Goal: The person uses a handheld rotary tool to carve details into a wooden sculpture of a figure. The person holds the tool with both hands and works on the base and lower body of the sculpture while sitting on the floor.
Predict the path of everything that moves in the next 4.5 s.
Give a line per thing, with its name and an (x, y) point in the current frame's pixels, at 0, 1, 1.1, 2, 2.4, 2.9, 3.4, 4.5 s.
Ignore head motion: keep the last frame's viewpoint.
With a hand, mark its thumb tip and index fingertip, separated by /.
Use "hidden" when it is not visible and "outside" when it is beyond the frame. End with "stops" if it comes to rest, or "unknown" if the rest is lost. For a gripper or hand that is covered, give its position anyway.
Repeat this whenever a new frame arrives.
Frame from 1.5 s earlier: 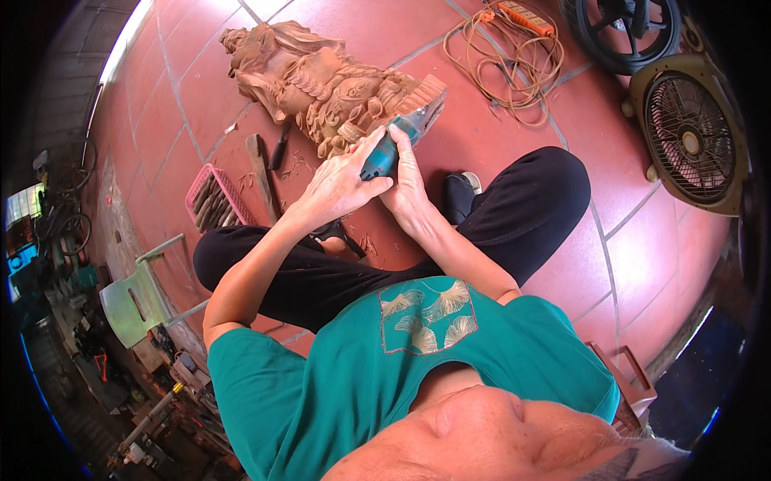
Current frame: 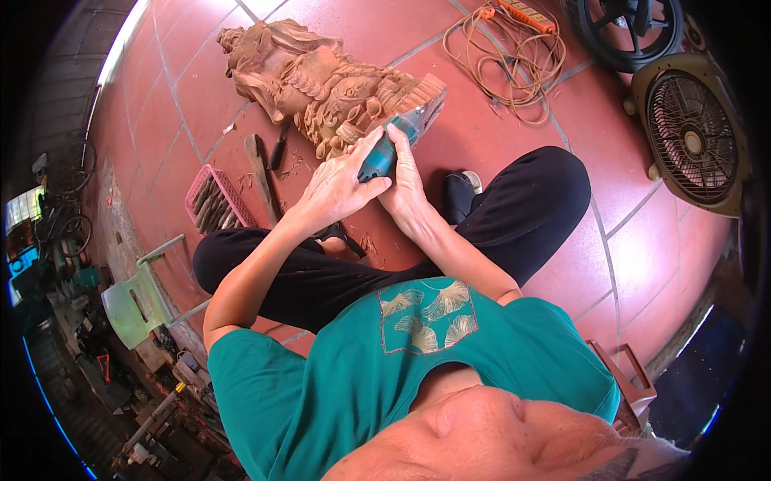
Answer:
teal handheld rotary tool: (390, 144) (386, 141) (385, 141) (381, 139) (380, 137) (377, 135) (382, 137) (392, 143)
right hand: (391, 125)/(374, 131) (386, 121)/(370, 129) (385, 120)/(369, 128) (380, 119)/(367, 127) (378, 118)/(366, 125) (374, 116)/(364, 124) (380, 117)/(366, 124) (390, 124)/(376, 128)

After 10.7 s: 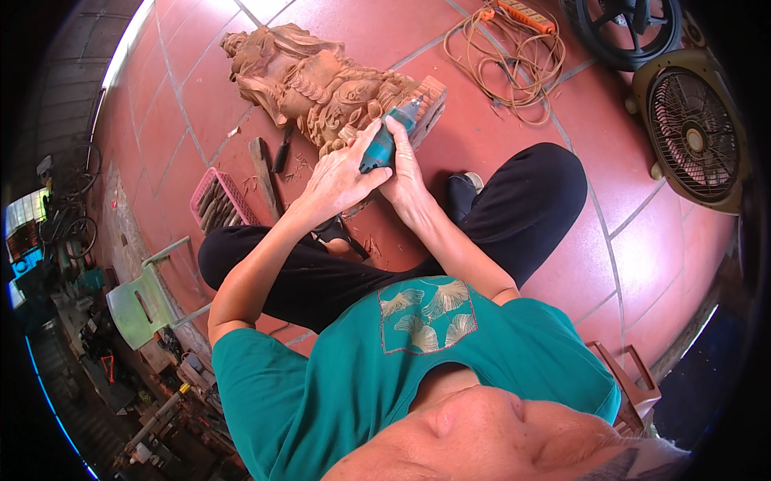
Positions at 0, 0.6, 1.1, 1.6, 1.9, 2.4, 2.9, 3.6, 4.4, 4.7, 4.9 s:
teal handheld rotary tool: (388, 136) (383, 134) (391, 136) (398, 140) (397, 138) (395, 136) (390, 132) (385, 128) (398, 136) (395, 142) (376, 150)
left hand: (385, 174)/(374, 121) (382, 171)/(368, 121) (386, 175)/(375, 122) (392, 178)/(384, 122) (392, 176)/(384, 120) (392, 173)/(382, 119) (388, 169)/(376, 118) (385, 164)/(370, 115) (394, 174)/(385, 122) (394, 183)/(383, 122) (374, 210)/(362, 127)

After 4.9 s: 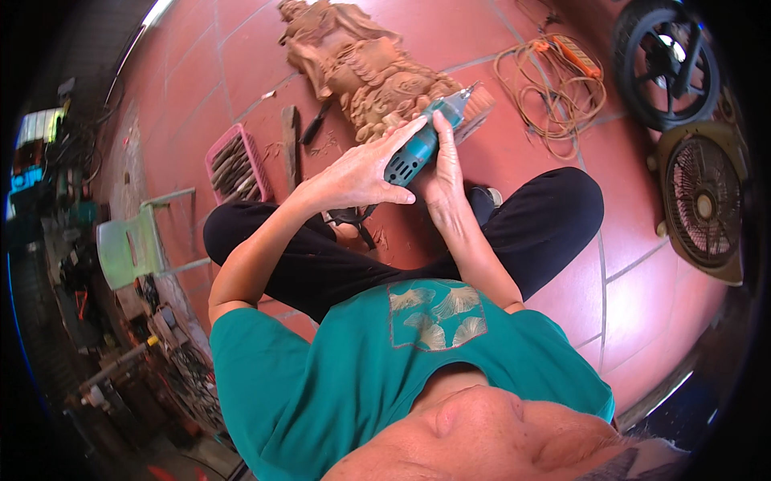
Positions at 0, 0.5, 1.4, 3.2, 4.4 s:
teal handheld rotary tool: (424, 141) (378, 147) (358, 153) (338, 171) (339, 167)
left hand: (409, 198)/(419, 115) (330, 193)/(330, 159) (339, 204)/(330, 178) (340, 219)/(322, 155) (340, 212)/(326, 150)
right hand: (435, 110)/(415, 115) (403, 103)/(369, 122) (373, 112)/(352, 128) (328, 177)/(317, 176) (330, 172)/(320, 170)

